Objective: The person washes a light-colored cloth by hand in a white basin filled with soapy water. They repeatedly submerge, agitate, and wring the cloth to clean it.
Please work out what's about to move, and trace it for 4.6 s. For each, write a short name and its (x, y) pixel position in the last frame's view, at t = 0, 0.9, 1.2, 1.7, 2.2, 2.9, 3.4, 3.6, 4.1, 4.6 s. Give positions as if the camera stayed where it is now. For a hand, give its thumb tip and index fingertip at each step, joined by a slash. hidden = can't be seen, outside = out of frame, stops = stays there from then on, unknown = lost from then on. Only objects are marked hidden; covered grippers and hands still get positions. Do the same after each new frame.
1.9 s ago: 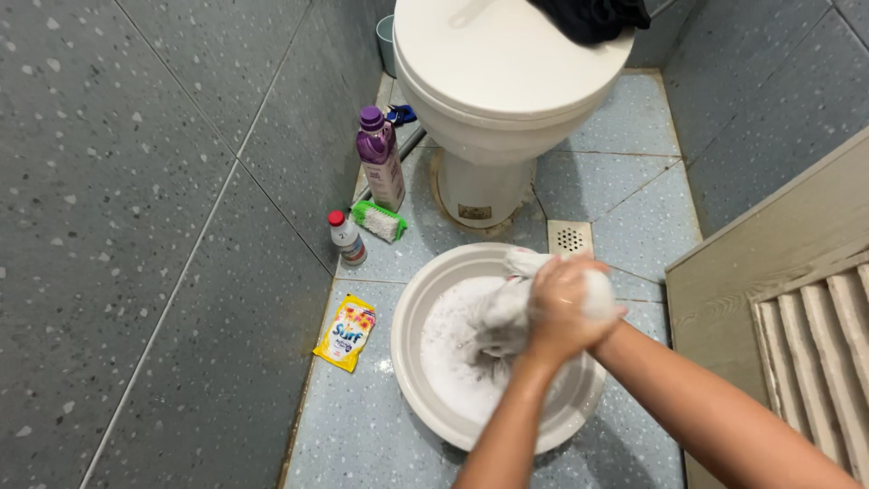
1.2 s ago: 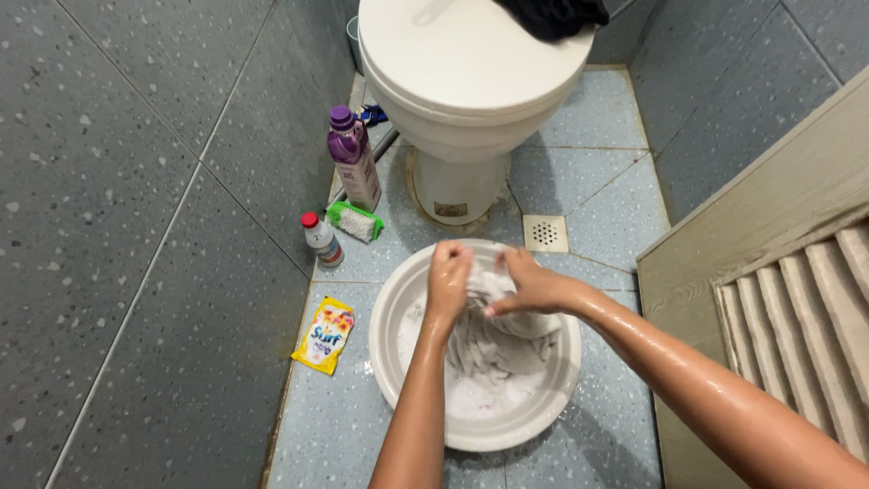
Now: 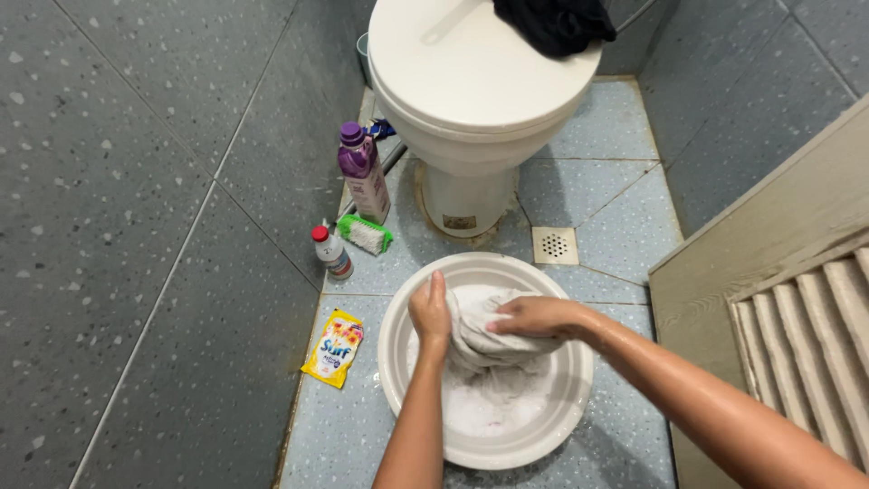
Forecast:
light-colored wet cloth: (492, 340) (497, 330) (497, 338) (520, 328) (521, 332) (499, 339) (499, 330) (496, 338) (520, 273) (515, 339)
left hand: (438, 276)/(446, 291) (586, 313)/(570, 291) (551, 298)/(536, 293) (464, 271)/(456, 299) (502, 283)/(494, 273) (552, 298)/(527, 292) (448, 247)/(460, 258) (476, 234)/(480, 242) (494, 314)/(479, 316) (513, 270)/(505, 279)
right hand: (490, 329)/(496, 322) (538, 266)/(522, 271) (524, 283)/(505, 293) (552, 265)/(536, 280) (499, 283)/(496, 284) (523, 281)/(499, 289) (512, 267)/(513, 305) (508, 282)/(505, 238) (562, 179)/(541, 176) (519, 278)/(498, 287)

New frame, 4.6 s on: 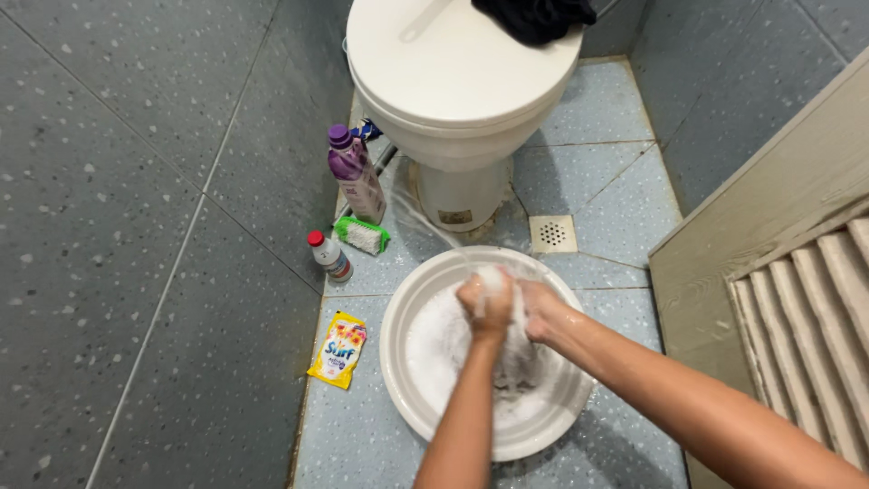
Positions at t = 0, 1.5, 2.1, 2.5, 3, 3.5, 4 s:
light-colored wet cloth: (511, 333) (499, 317) (496, 239) (489, 334) (470, 320) (460, 323) (467, 309)
left hand: (503, 264)/(496, 274) (489, 305)/(486, 316) (469, 208)/(454, 184) (474, 277)/(458, 270) (537, 295)/(512, 260) (514, 299)/(504, 287) (451, 309)/(419, 296)
right hand: (512, 271)/(492, 282) (497, 395)/(502, 380) (546, 155)/(512, 152) (486, 252)/(480, 255) (503, 256)/(490, 255) (492, 285)/(486, 293) (496, 324)/(499, 286)

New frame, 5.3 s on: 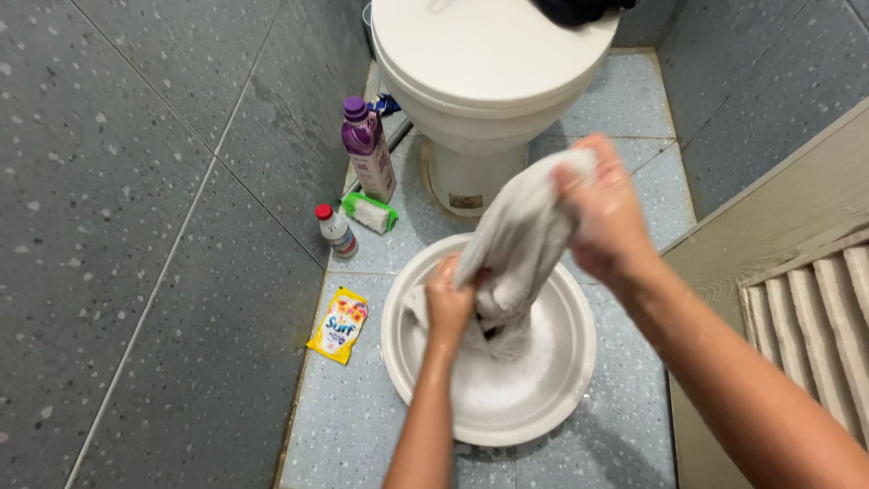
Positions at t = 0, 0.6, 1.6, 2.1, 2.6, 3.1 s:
light-colored wet cloth: (513, 258) (495, 307) (482, 260) (537, 272) (497, 290) (493, 287)
left hand: (486, 265)/(476, 241) (541, 257)/(522, 265) (428, 157)/(414, 167) (519, 277)/(513, 260) (437, 240)/(454, 232) (479, 257)/(450, 223)
right hand: (558, 167)/(564, 163) (509, 259)/(495, 268) (555, 244)/(536, 248) (565, 179)/(539, 190) (531, 251)/(540, 239) (527, 232)/(507, 231)

